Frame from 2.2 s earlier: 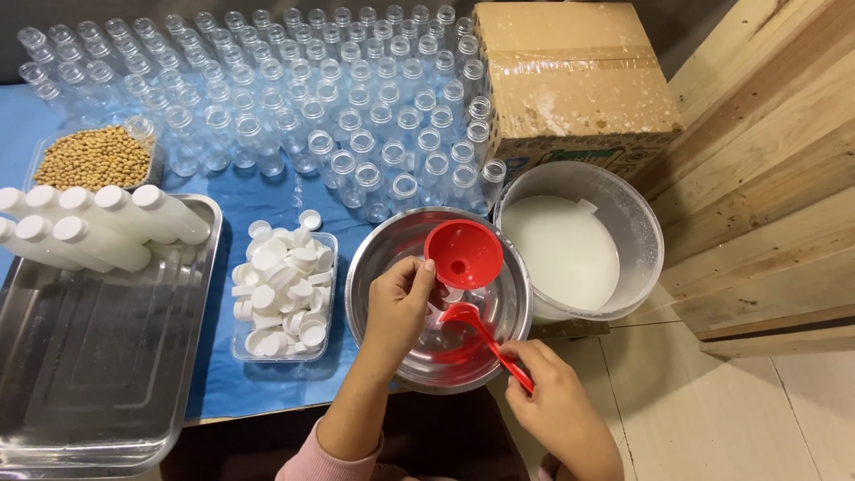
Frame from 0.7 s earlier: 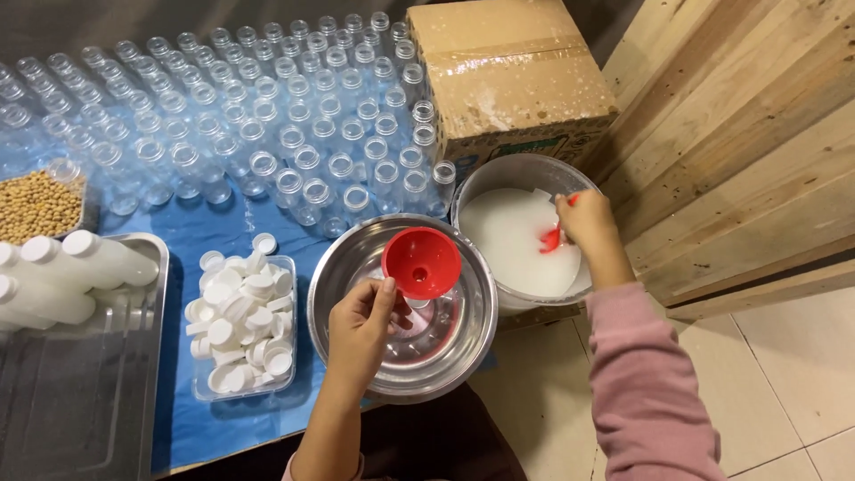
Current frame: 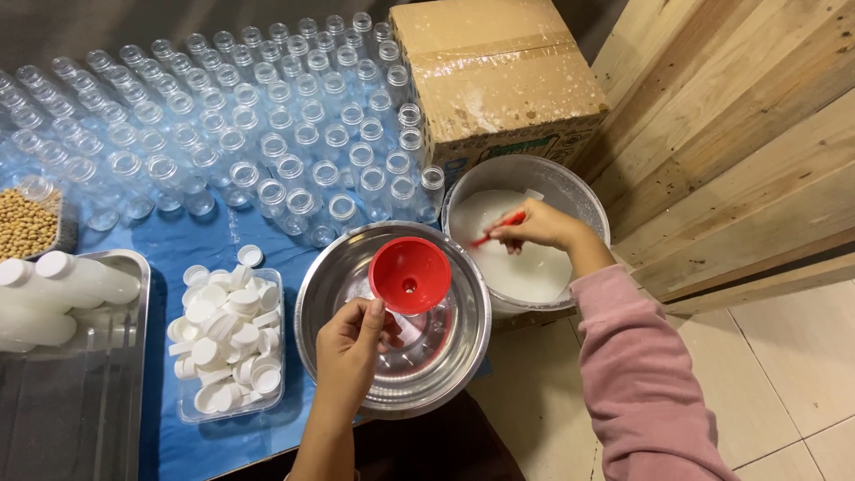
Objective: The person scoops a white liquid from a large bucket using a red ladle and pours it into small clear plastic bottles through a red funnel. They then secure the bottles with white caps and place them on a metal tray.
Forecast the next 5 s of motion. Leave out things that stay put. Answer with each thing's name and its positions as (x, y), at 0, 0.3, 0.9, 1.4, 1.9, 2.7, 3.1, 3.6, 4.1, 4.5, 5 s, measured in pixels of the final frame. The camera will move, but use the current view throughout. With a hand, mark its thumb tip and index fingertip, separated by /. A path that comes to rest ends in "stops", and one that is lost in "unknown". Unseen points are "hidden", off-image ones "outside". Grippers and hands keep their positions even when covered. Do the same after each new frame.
red ladle: (497, 228) (496, 228) (548, 254) (498, 230) (497, 222) (495, 210) (538, 213) (498, 211) (490, 219) (493, 223) (498, 228)
right hand: (493, 237)/(484, 233) (491, 233)/(484, 232) (541, 236)/(540, 255) (499, 210)/(494, 226) (527, 198)/(538, 222) (515, 186)/(507, 202) (550, 190)/(548, 211) (496, 212)/(491, 210) (491, 226)/(483, 218) (537, 210)/(540, 222) (502, 212)/(496, 224)

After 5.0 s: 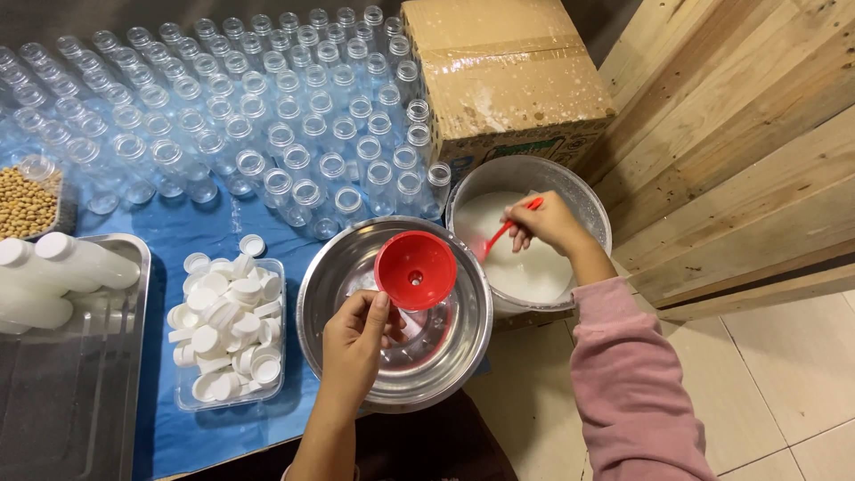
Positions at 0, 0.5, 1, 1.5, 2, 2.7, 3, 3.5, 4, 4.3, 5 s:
red ladle: (502, 230) (536, 218) (515, 202) (519, 201) (550, 263) (522, 203) (523, 207) (538, 203) (543, 244) (478, 291) (467, 292)
right hand: (507, 214)/(500, 225) (538, 198)/(532, 221) (514, 202)/(513, 195) (522, 198)/(520, 199) (544, 237)/(537, 249) (530, 189)/(525, 204) (528, 192)/(524, 208) (562, 183)/(553, 193) (602, 223)/(576, 236) (515, 295)/(504, 295) (500, 329)/(493, 316)

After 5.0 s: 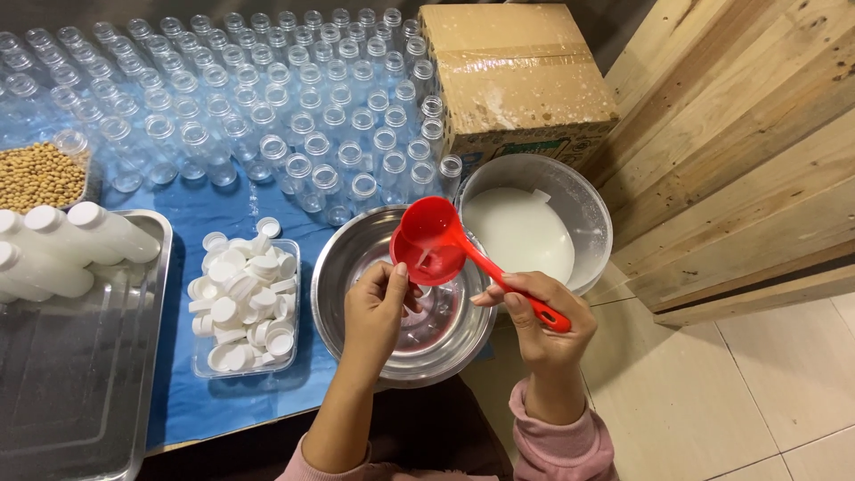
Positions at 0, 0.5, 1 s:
red ladle: (478, 258) (500, 250) (545, 239)
right hand: (507, 293)/(502, 281) (529, 289)/(520, 282) (553, 230)/(543, 237)

